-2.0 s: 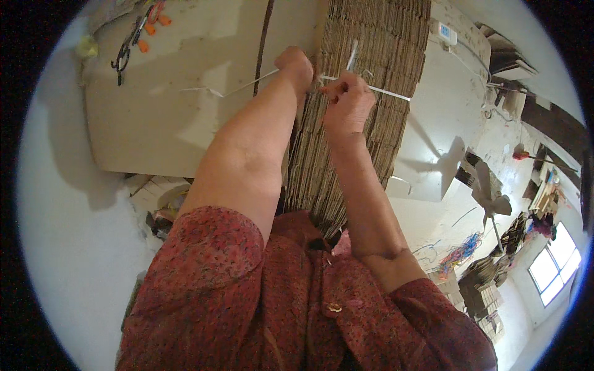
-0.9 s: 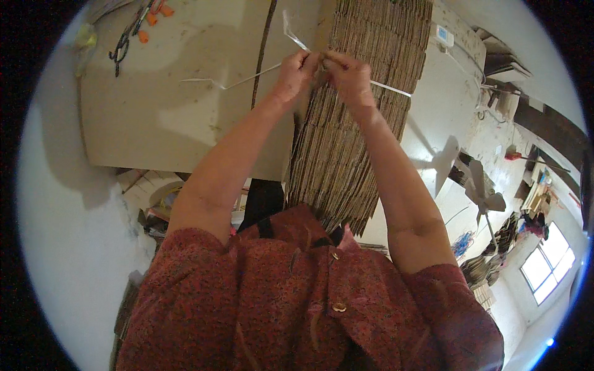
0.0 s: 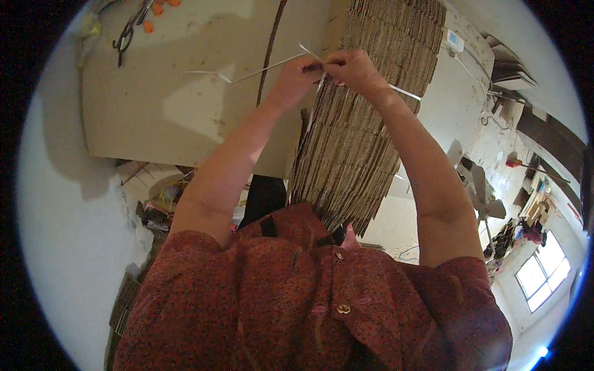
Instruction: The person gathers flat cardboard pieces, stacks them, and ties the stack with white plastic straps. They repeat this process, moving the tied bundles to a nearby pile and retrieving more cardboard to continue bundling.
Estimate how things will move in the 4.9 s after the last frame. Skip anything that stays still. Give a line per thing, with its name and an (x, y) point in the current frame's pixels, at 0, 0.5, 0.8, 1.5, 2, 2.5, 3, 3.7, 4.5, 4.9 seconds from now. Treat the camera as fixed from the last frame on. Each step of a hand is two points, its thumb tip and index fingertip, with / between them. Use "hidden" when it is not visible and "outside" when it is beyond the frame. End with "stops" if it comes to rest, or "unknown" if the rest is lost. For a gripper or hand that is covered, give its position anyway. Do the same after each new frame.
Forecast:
white plastic strap: (394, 89) (386, 84) (387, 85) (375, 80) (377, 77) (387, 81) stops
white plastic strap: (246, 76) (246, 76) (246, 76) (246, 76) (246, 76) (357, 155) (368, 134) (386, 142) (331, 159) (361, 158)
left hand: (322, 72)/(323, 69) (325, 67)/(326, 62) (324, 61)/(328, 58) (323, 62)/(321, 60) (337, 70)/(335, 64) (372, 178)/(379, 173) (366, 176)/(373, 174) (371, 188)/(375, 179) (374, 185)/(385, 179) (298, 142)/(299, 133)
right hand: (326, 68)/(325, 67) (330, 62)/(329, 56) (336, 63)/(333, 56) (341, 65)/(333, 76) (421, 151)/(415, 151) (373, 158)/(369, 161) (395, 134)/(390, 135) (400, 159)/(392, 161) (364, 182)/(363, 176) (316, 158)/(314, 152)

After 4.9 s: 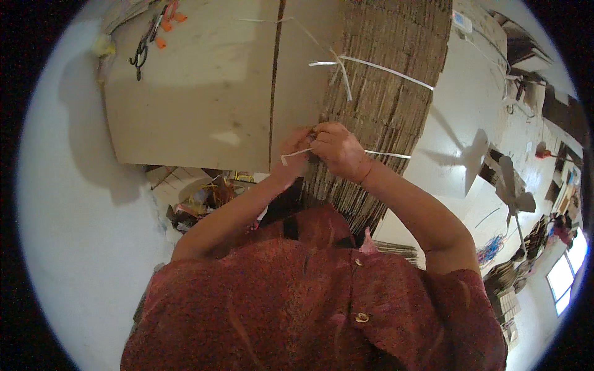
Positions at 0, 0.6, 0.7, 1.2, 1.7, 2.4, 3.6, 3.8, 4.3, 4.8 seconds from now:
stack of flat cardboard pieces: (381, 97) (381, 97) (381, 97) (381, 97) (381, 97) (381, 97) (381, 97) (381, 97) (368, 114) (366, 134)
white plastic strap: (376, 153) (373, 147) (377, 149) (381, 152) (298, 55) (203, 83) (134, 109) (182, 125) (248, 137) (236, 144)
left hand: (304, 140)/(306, 131) (317, 59)/(325, 46) (317, 60)/(324, 52) (312, 69)/(314, 66) (282, 53)/(281, 53) (133, 95)/(131, 93) (132, 85)/(130, 84) (182, 104)/(181, 100) (306, 110)/(312, 114) (322, 104)/(328, 109)
right hand: (321, 153)/(317, 148) (321, 147)/(318, 142) (322, 148)/(318, 142) (318, 157)/(319, 149) (328, 113)/(330, 109) (329, 111)/(332, 108) (328, 107)/(331, 105) (342, 103)/(341, 95) (408, 135)/(400, 133) (411, 149)/(402, 147)

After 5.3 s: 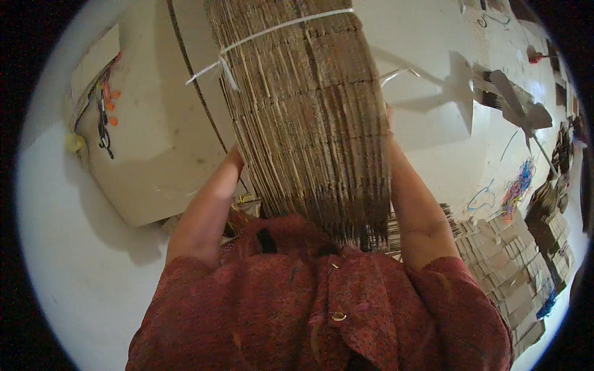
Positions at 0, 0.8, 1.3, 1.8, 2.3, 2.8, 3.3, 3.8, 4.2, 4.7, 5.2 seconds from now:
stack of flat cardboard pieces: (306, 107) (297, 82) stops
white plastic strap: (392, 75) (374, 97) (379, 97) (420, 96) (273, 128) (313, 116) (320, 112) (313, 115) (307, 117) (311, 115) (319, 111)
left hand: (257, 118)/(263, 118) (350, 117)/(352, 109) (363, 129)/(357, 109) (387, 124)/(382, 119) (259, 145)/(249, 135) (267, 148)/(265, 135) (245, 138)/(243, 130) (243, 128)/(242, 130) (204, 124)/(220, 118) (258, 137)/(265, 123) (246, 125)/(243, 123)
right hand: (375, 100)/(367, 102) (385, 93)/(382, 93) (383, 93)/(381, 96) (415, 101)/(409, 99) (297, 129)/(297, 127) (256, 138)/(250, 136) (255, 130)/(251, 128) (257, 128)/(251, 123) (260, 139)/(252, 137) (258, 133)/(247, 133) (269, 130)/(255, 125)

